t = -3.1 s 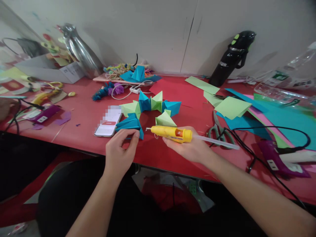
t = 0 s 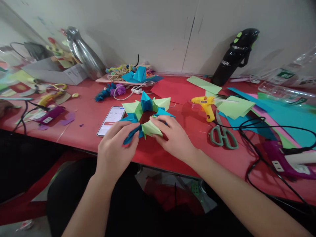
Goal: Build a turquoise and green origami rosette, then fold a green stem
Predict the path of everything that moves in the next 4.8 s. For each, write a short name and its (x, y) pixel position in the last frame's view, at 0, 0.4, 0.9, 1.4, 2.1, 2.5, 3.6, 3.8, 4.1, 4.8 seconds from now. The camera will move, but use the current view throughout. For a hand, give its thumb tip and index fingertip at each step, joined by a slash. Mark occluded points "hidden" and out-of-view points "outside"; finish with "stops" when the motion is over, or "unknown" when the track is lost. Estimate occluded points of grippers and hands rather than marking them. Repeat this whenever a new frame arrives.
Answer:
turquoise and green origami rosette: (147, 118) (148, 118) (146, 118) (146, 118) (147, 114) (147, 116) (146, 121) (145, 120) (147, 121) (151, 123)
left hand: (136, 132)/(140, 125) (130, 111)/(136, 107) (117, 112)/(120, 108) (137, 145)/(129, 141) (153, 140)/(151, 136) (139, 135)/(139, 138) (136, 135)/(133, 138) (136, 135)/(132, 138) (136, 134)/(133, 137) (134, 135)/(135, 130)
right hand: (156, 133)/(150, 121) (144, 141)/(152, 142) (154, 132)/(154, 137) (159, 133)/(164, 124) (158, 141)/(149, 135) (162, 128)/(151, 127) (153, 121)/(152, 118) (152, 122)/(154, 120) (154, 122)/(155, 124) (156, 124)/(156, 125)

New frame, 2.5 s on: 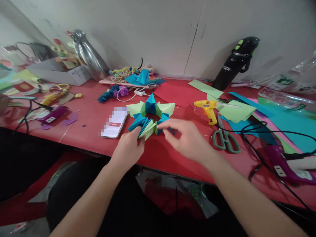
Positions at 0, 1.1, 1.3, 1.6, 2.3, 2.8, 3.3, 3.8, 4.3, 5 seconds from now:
turquoise and green origami rosette: (151, 118) (150, 122) (149, 122) (151, 123) (155, 125) (155, 125) (155, 125) (155, 126) (157, 126) (160, 126)
left hand: (142, 136)/(142, 139) (140, 137)/(137, 139) (139, 136)/(136, 140) (140, 136)/(137, 139) (138, 137)/(139, 131) (137, 137)/(137, 131) (138, 137)/(138, 131) (140, 138)/(138, 133) (144, 142)/(140, 132) (136, 135)/(134, 112)
right hand: (167, 131)/(156, 129) (157, 123)/(157, 120) (156, 124)/(158, 123) (157, 124)/(159, 126) (159, 126)/(159, 128) (159, 125)/(154, 129) (160, 125)/(157, 129) (160, 124)/(156, 127) (162, 120)/(158, 122) (187, 130)/(179, 118)

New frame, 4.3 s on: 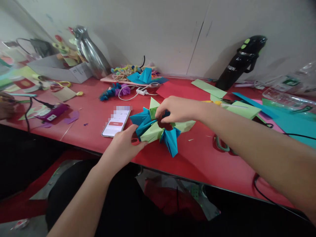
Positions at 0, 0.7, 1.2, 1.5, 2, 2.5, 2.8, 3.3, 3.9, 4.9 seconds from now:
turquoise and green origami rosette: (160, 126) (163, 126) (181, 142) (184, 142) (187, 148) (184, 152) (185, 150) (185, 150) (189, 148) (195, 150)
left hand: (147, 142)/(143, 132) (139, 134)/(137, 111) (162, 134)/(164, 131) (169, 130)/(170, 125) (167, 133)/(171, 129) (168, 136)/(177, 121) (172, 136)/(181, 127) (172, 136)/(181, 121) (171, 132)/(179, 123) (183, 119)/(185, 124)
right hand: (166, 120)/(162, 122) (191, 130)/(183, 118) (206, 147)/(205, 135) (208, 146)/(215, 114) (210, 148)/(202, 141) (211, 151)/(204, 131) (207, 148)/(201, 136) (208, 146)/(202, 136) (210, 139)/(206, 127) (222, 143)/(209, 127)

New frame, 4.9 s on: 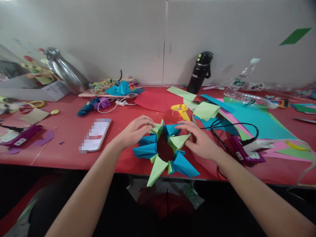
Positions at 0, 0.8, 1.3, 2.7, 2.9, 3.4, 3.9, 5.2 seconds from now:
left hand: (152, 126)/(156, 129) (152, 130)/(157, 128) (157, 129)/(157, 129) (147, 129)/(153, 124) (148, 126)/(152, 122) (161, 130)/(163, 130) (161, 135)/(166, 136) (161, 132)/(162, 123)
right hand: (189, 141)/(175, 129) (181, 130)/(174, 128) (177, 129)/(174, 129) (179, 128)/(177, 126) (181, 126)/(178, 125) (173, 131)/(171, 129) (169, 136)/(169, 137) (174, 129)/(174, 131)

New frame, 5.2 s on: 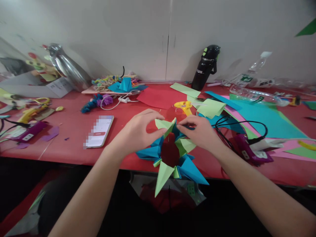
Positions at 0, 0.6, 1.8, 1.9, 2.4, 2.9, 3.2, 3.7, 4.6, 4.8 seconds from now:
turquoise and green origami rosette: (170, 152) (168, 140) (163, 143) (163, 143) (165, 141) (165, 142) (165, 143) stops
left hand: (165, 129)/(166, 120) (149, 139)/(156, 139) (138, 134)/(144, 137) (139, 134)/(145, 137) (158, 148)/(148, 158) (158, 147)/(152, 154) (156, 145)/(152, 152) (155, 144)/(152, 151) (153, 140)/(150, 147) (151, 139)/(149, 145)
right hand: (178, 126)/(178, 128) (157, 160)/(163, 156) (169, 161)/(170, 161) (169, 160)/(170, 161) (167, 159)/(162, 150) (163, 153)/(165, 156) (164, 154)/(165, 158) (165, 155)/(165, 160) stops

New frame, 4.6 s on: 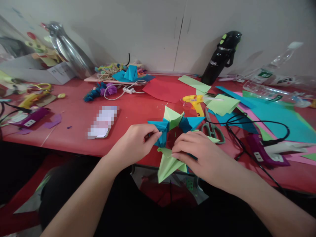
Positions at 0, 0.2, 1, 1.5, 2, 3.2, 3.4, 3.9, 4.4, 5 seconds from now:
turquoise and green origami rosette: (174, 140) (174, 140) (171, 136) (171, 132) (168, 121) (172, 120) (170, 121) (170, 121) (170, 124) (165, 126)
left hand: (160, 134)/(157, 141) (159, 133)/(156, 140) (151, 125)/(151, 129) (137, 118)/(136, 122) (135, 118)/(134, 122) (172, 140)/(171, 145) (136, 129)/(131, 141) (134, 175)/(136, 182) (143, 127)/(143, 126) (142, 125)/(145, 124)
right hand: (174, 153)/(175, 159) (174, 153)/(175, 159) (169, 170)/(169, 156) (166, 173)/(161, 158) (204, 142)/(193, 147) (198, 139)/(194, 145) (200, 143)/(194, 145) (198, 145)/(193, 146) (195, 128)/(191, 130) (161, 117)/(164, 122)

